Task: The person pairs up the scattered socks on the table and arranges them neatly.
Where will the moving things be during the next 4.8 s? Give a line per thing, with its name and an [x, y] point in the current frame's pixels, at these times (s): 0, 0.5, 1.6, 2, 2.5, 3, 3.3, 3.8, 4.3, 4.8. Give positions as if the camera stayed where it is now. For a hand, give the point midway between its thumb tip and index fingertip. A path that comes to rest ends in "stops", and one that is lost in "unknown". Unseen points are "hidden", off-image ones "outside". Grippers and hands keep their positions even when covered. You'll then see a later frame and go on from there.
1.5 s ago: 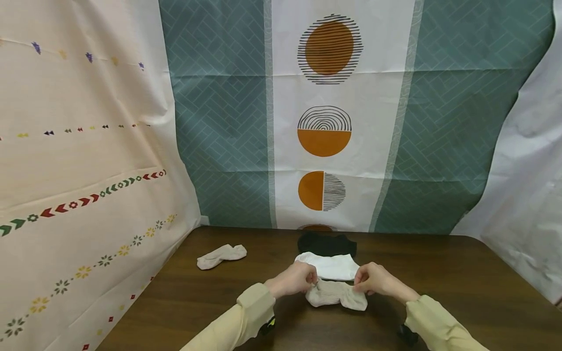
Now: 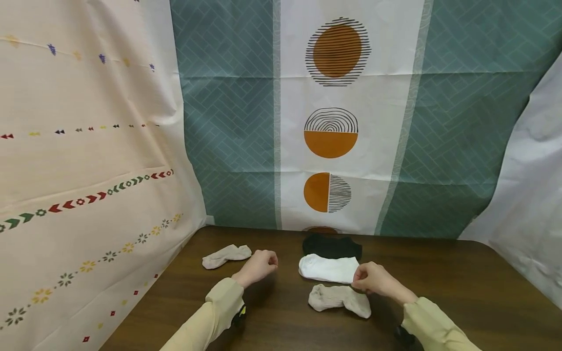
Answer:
left hand: [274, 267] [252, 264] [221, 260] [219, 262] [218, 270] [221, 271] [220, 266] [211, 260] [210, 267] [211, 266]
right hand: [352, 285] [321, 272] [264, 264] [253, 264] [244, 267] [242, 272] [245, 271] [252, 265] stops

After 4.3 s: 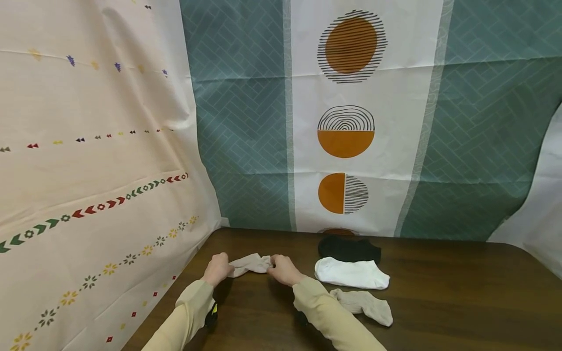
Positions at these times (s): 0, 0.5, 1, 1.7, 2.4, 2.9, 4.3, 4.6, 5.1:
beige sock: [249, 263] [248, 266] [249, 266] [255, 269] [265, 264] [277, 262] [304, 259] [309, 261] [323, 265]
left hand: [225, 269] [226, 269] [227, 270] [233, 268] [245, 261] [256, 259] [279, 254] [286, 255] [298, 259]
right hand: [267, 270] [263, 269] [262, 268] [272, 265] [284, 258] [294, 255] [322, 252] [328, 253] [341, 257]

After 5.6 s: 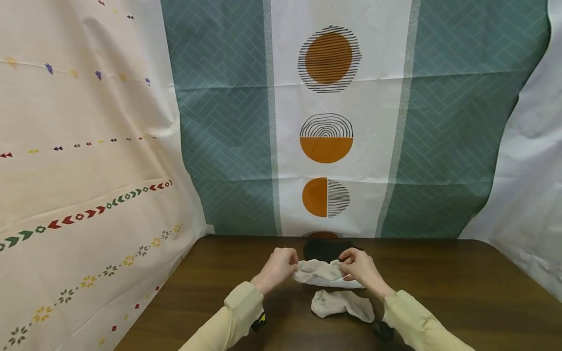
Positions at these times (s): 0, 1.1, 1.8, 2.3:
beige sock: [319, 270] [340, 292] [342, 301] hidden
left hand: [295, 267] [314, 287] [317, 301] unknown
right hand: [337, 264] [363, 290] [368, 305] unknown

